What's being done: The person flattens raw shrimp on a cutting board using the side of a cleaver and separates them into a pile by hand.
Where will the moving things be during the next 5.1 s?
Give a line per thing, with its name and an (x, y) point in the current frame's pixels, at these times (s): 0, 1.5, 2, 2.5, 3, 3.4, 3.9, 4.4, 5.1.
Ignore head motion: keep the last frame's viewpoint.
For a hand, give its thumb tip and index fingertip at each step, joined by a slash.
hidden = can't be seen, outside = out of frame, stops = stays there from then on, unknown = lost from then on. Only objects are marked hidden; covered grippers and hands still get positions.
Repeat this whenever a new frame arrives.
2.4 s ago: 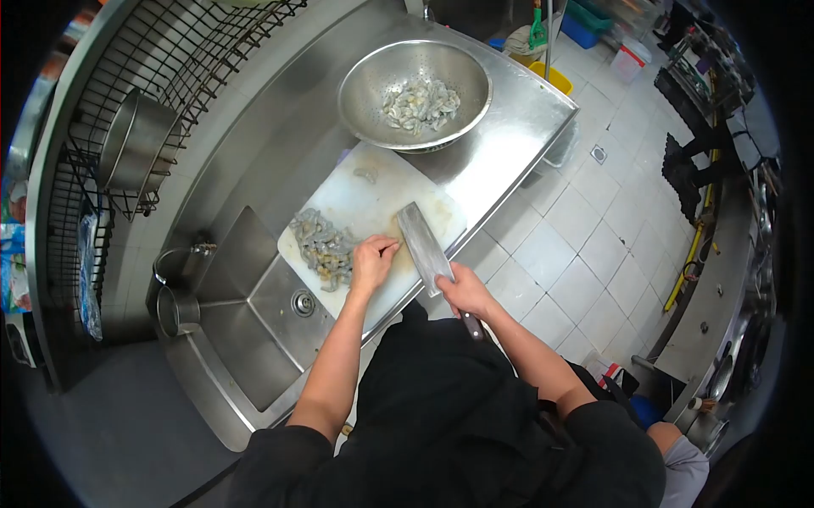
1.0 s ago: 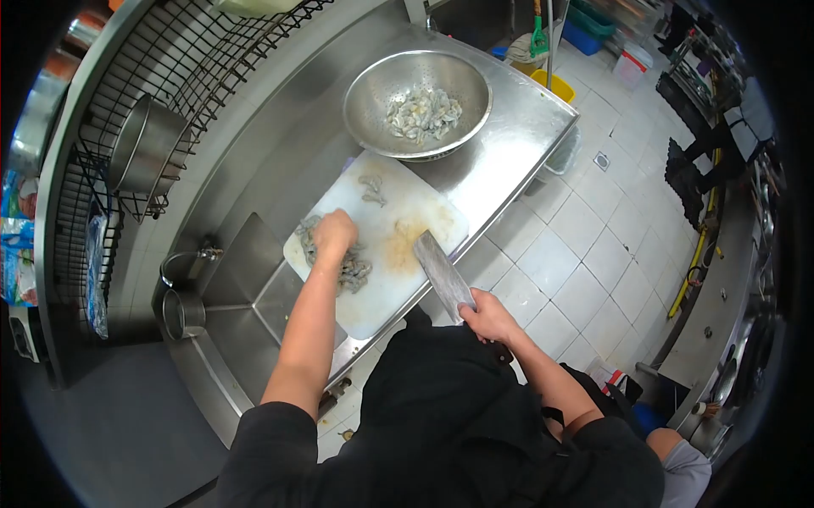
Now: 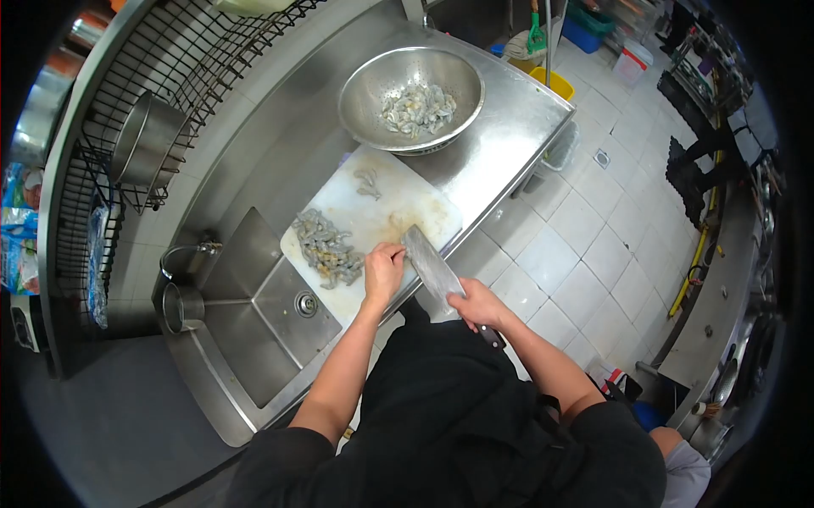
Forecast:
steel cleaver with dark handle: (434, 271) (431, 264) (425, 249) (424, 263) (431, 290) (438, 273) (426, 259) (428, 260) (421, 270)
raw grey shrimp: hidden (358, 226) (385, 241) (384, 244) (383, 243) (351, 197) hidden hidden hidden
raw grey shrimp: hidden hidden hidden hidden hidden hidden hidden (354, 249) (383, 254)
left hand: (401, 249)/(401, 244) (357, 239)/(361, 232) (388, 240)/(387, 235) (391, 238)/(390, 233) (387, 239)/(383, 239) (354, 197)/(350, 192) (353, 235)/(353, 229) (352, 249)/(354, 242) (391, 245)/(389, 241)
right hand: (448, 291)/(448, 292) (446, 287)/(454, 289) (439, 270)/(443, 274) (439, 284)/(441, 285) (450, 310)/(450, 309) (455, 297)/(457, 297) (440, 283)/(447, 285) (442, 284)/(447, 286) (430, 290)/(432, 292)

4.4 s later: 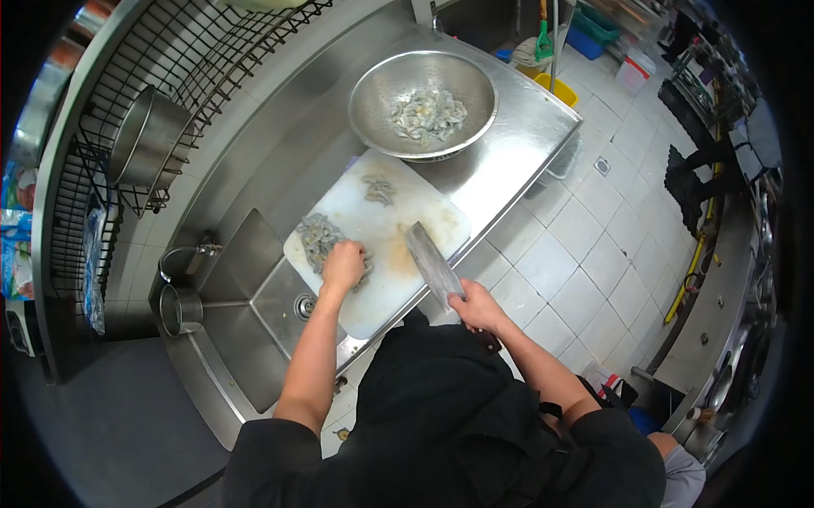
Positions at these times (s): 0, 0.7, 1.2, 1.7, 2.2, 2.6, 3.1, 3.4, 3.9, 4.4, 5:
steel cleaver with dark handle: (436, 269) (429, 279) (428, 290) (453, 298) (440, 269) (424, 269) (418, 269) (426, 294) (435, 287) (430, 272) (432, 264)
raw grey shrimp: (360, 255) (390, 262) (391, 267) (405, 257) (401, 232) (406, 206) stops
raw grey shrimp: hidden hidden hidden hidden (371, 247) (381, 252) (382, 256) (382, 257) (368, 202) hidden hidden
raw grey shrimp: hidden hidden hidden hidden hidden hidden hidden hidden hidden (366, 247) (392, 263)
left hand: (359, 255)/(360, 248) (399, 253)/(397, 249) (397, 263)/(392, 258) (394, 237)/(388, 233) (369, 250)/(370, 242) (388, 245)/(388, 240) (387, 249)/(384, 244) (385, 252)/(381, 249) (373, 209)/(371, 200) (368, 256)/(367, 249) (401, 260)/(399, 253)
right hand: (451, 293)/(455, 295) (439, 299)/(440, 301) (442, 310)/(444, 310) (473, 320)/(470, 321) (457, 287)/(463, 281) (438, 291)/(439, 293) (431, 293)/(433, 293) (442, 314)/(446, 316) (453, 310)/(455, 310) (444, 298)/(449, 298) (444, 287)/(444, 288)

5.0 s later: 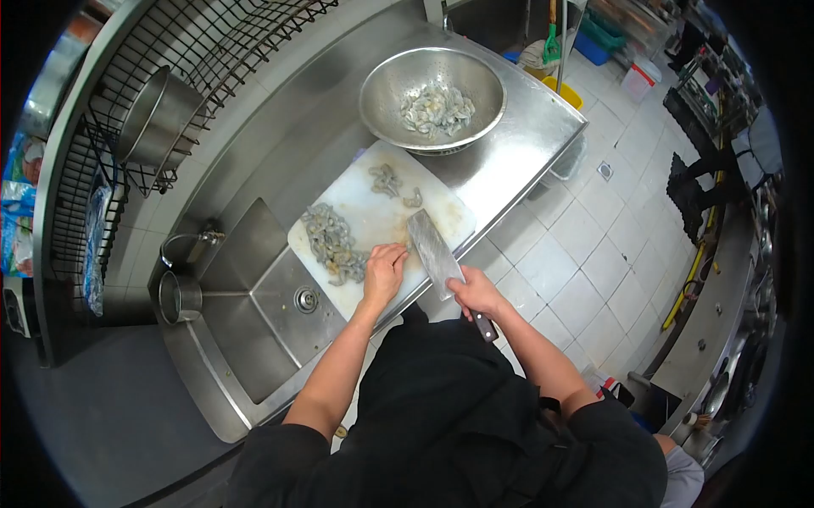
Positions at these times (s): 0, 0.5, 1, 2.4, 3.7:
steel cleaver with dark handle: (436, 257) (434, 265) (450, 300) (428, 263) (446, 269)
left hand: (405, 252)/(404, 244) (404, 248)/(403, 243) (404, 246)/(397, 240) (393, 234)/(394, 229) (346, 226)/(347, 216)
right hand: (447, 279)/(447, 280) (447, 289)/(445, 288) (469, 320)/(467, 319) (440, 283)/(438, 285) (463, 291)/(464, 293)

